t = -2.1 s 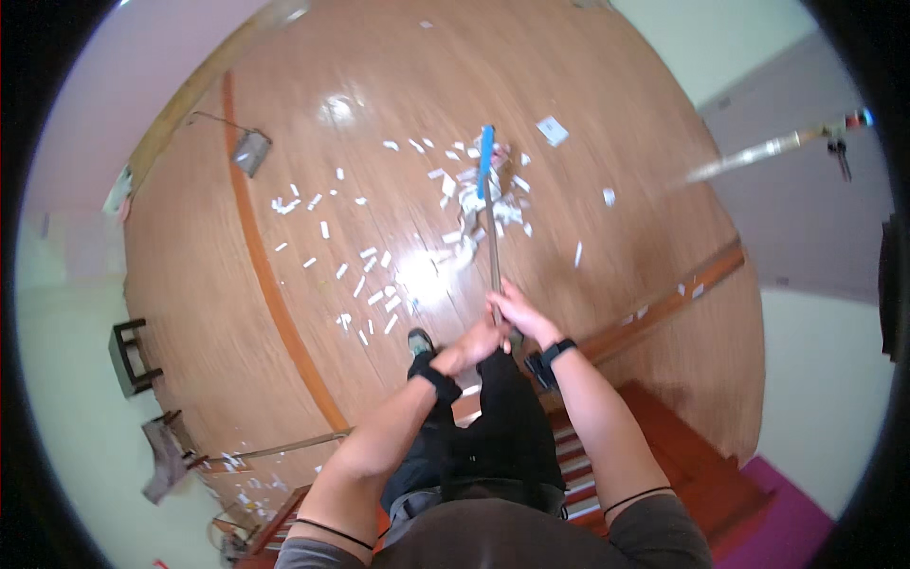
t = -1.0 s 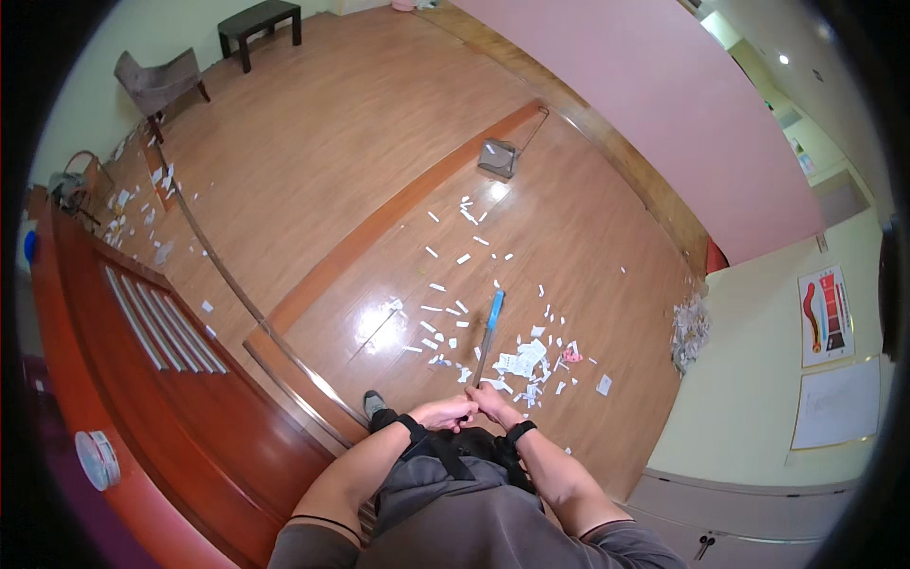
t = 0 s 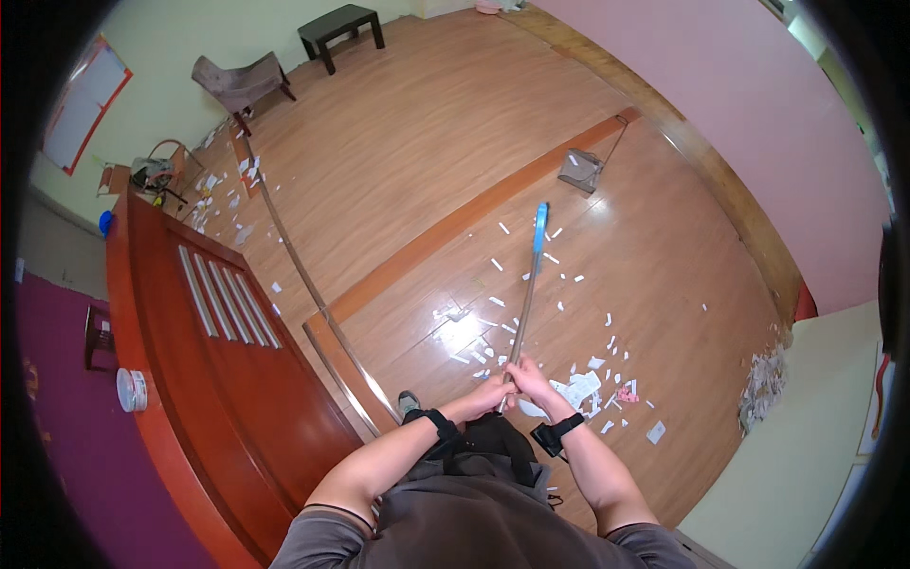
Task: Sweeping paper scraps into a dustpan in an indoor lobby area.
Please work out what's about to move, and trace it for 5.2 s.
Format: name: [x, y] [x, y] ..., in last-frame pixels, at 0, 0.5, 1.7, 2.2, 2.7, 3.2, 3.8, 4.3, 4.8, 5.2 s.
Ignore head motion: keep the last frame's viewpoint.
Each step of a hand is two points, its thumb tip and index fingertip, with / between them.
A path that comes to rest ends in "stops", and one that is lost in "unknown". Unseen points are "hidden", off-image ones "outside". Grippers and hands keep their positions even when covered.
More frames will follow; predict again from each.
broom with blue head: [530, 284] [379, 357] [525, 374] [449, 376] [551, 375] [617, 395] [584, 449] [605, 494] [586, 560] outside
left hand: [519, 387]/[516, 395] [402, 401]/[404, 404] [519, 434]/[518, 438] [443, 439]/[441, 439] [539, 428]/[540, 429] [557, 455]/[556, 449] [512, 484]/[510, 484] [530, 517]/[529, 518] [546, 565]/[541, 564] outside
right hand: [507, 363]/[506, 361] [390, 398]/[393, 404] [506, 423]/[506, 426] [432, 429]/[431, 432] [531, 416]/[527, 420] [557, 435]/[556, 428] [517, 463]/[510, 463] [541, 501]/[541, 494] [559, 558]/[557, 547] outside

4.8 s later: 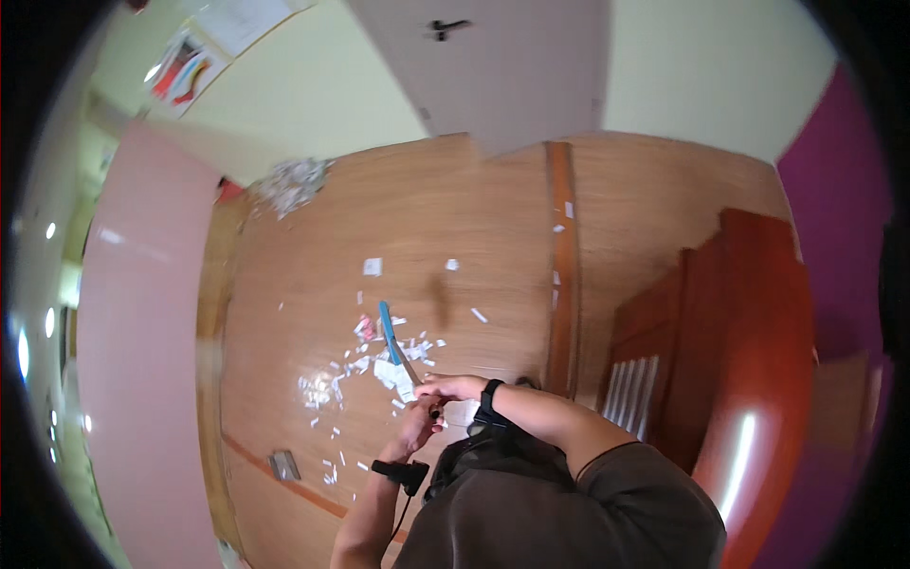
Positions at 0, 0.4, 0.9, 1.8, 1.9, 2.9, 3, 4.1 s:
broom with blue head: [404, 361] [474, 304] [445, 274] [410, 515] [414, 526] [387, 556] [389, 557] [399, 568]
left hand: [436, 398]/[439, 402] [482, 362]/[486, 368] [486, 327]/[491, 330] [431, 483]/[435, 482] [431, 496]/[434, 495] [403, 540]/[412, 537] [404, 540]/[413, 537] [423, 552]/[428, 550]
right hand: [420, 393]/[418, 400] [469, 353]/[465, 360] [470, 318]/[462, 321] [430, 494]/[432, 488] [430, 503]/[433, 497] [402, 539]/[405, 538] [403, 540]/[406, 539] [415, 550]/[419, 550]

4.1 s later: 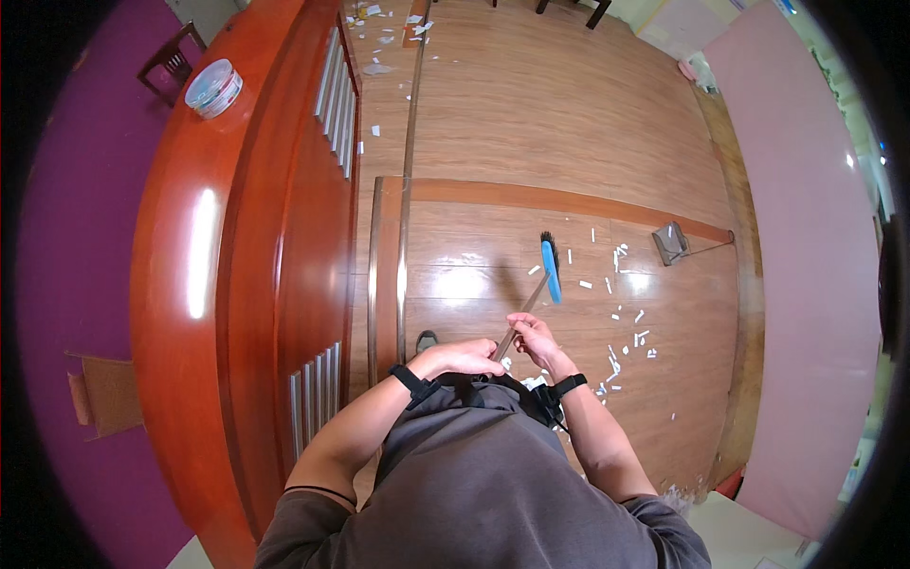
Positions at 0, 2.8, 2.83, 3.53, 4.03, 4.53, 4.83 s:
broom with blue head: [533, 297] [561, 153] [563, 152] [542, 160] [532, 162] [516, 175] [518, 174]
left hand: [500, 372]/[494, 368] [522, 209]/[526, 207] [520, 210]/[525, 208] [513, 220]/[519, 218] [512, 223]/[516, 220] [511, 225]/[506, 232] [503, 212]/[499, 220]
right hand: [514, 323]/[510, 320] [529, 178]/[523, 190] [530, 176]/[523, 188] [517, 186]/[512, 200] [508, 193]/[504, 206] [499, 202]/[499, 216] [496, 195]/[499, 214]

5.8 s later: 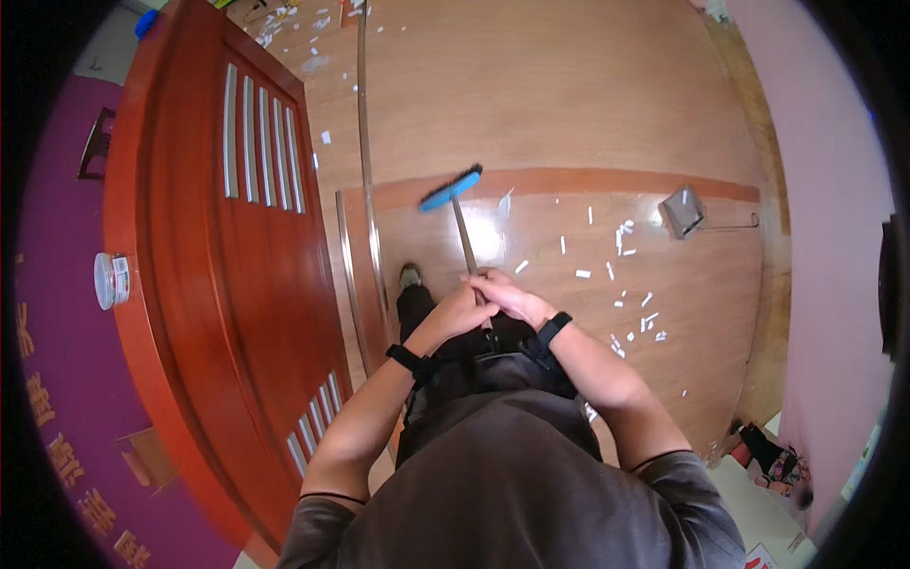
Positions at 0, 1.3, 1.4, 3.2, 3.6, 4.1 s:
broom with blue head: [464, 235] [637, 337] [654, 341] [605, 447] [569, 456] [558, 484]
left hand: [496, 307]/[492, 308] [434, 372]/[438, 369] [438, 367]/[442, 364] [396, 439]/[397, 438] [404, 507]/[406, 507] [421, 514]/[424, 513]
right hand: [468, 280]/[470, 289] [645, 369]/[646, 369] [652, 374]/[653, 374] [588, 481]/[584, 486] [569, 489]/[568, 495] [565, 520]/[565, 523]

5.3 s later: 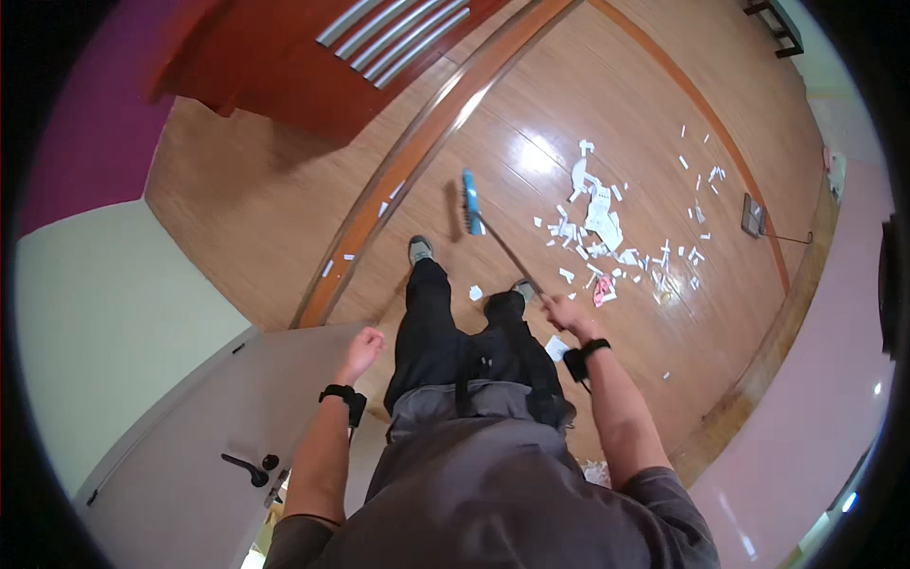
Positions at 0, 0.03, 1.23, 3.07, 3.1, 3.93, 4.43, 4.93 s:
broom with blue head: [503, 248] [496, 246] [516, 338] [625, 341] [631, 339] [594, 166] [616, 256] [586, 448]
pile of white paper scraps: [601, 218] [601, 218] [601, 218] [601, 218] [601, 218] [601, 218] [606, 238] [565, 440]
pink paper wrapper: [603, 289] [603, 289] [603, 289] [615, 280] [618, 274] [643, 423] stops
square white paper: [556, 349] [556, 349] [556, 349] [614, 296] [618, 291] [673, 392] stops
small crumpled white paper: [475, 293] [475, 293] [503, 302] hidden hidden hidden hidden hidden
left hand: [376, 340]/[380, 338] [376, 338]/[380, 336] [378, 404]/[380, 406] [505, 318]/[499, 320] [505, 316]/[499, 319] [404, 292]/[407, 294] [415, 344]/[418, 345] [533, 346]/[531, 349]
right hand: [548, 302]/[550, 316] [537, 295]/[539, 311] [541, 373]/[543, 376] [604, 354]/[601, 358] [607, 354]/[604, 358] [591, 221]/[586, 236] [605, 313]/[596, 327] [568, 475]/[565, 480]

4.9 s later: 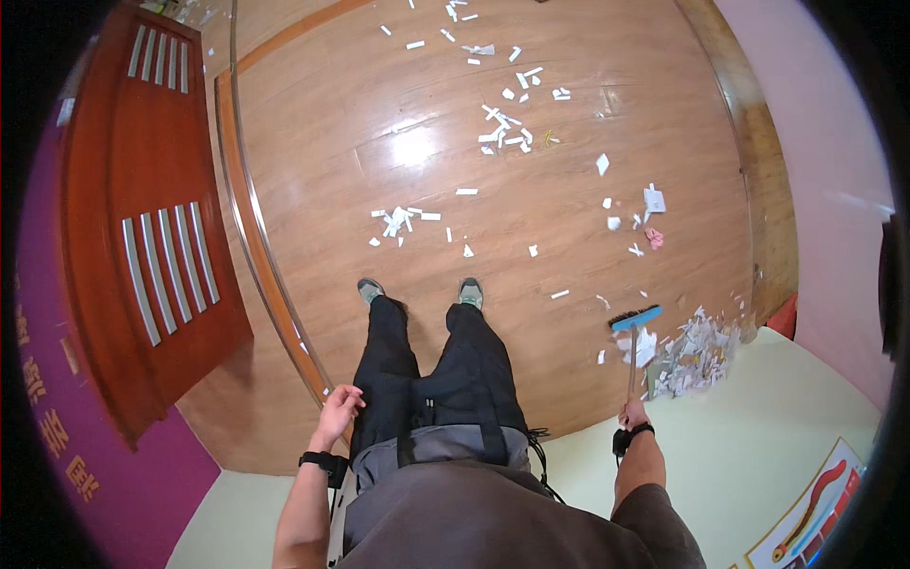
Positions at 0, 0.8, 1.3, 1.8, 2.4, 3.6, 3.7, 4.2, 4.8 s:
broom with blue head: [633, 358] [350, 254] [574, 314] [655, 359] [480, 199] [669, 428] [681, 423] [645, 284] [530, 138]
pile of white paper scraps: [641, 346] [653, 372] [653, 372] [653, 372] [653, 372] [653, 372] [653, 372] [653, 372] hidden
left hand: [361, 388]/[365, 390] [335, 450]/[339, 451] [385, 444]/[387, 444] [423, 416]/[422, 417] [410, 402]/[414, 400] [491, 427]/[487, 426] [487, 435]/[483, 433] [479, 417]/[476, 420] [474, 441]/[478, 442]
right hand: [636, 402]/[635, 410] [392, 280]/[406, 291] [596, 374]/[596, 381] [641, 413]/[636, 420] [530, 252]/[533, 262] [648, 457]/[645, 461] [657, 439]/[648, 446] [658, 350]/[654, 364] [561, 178]/[565, 198]

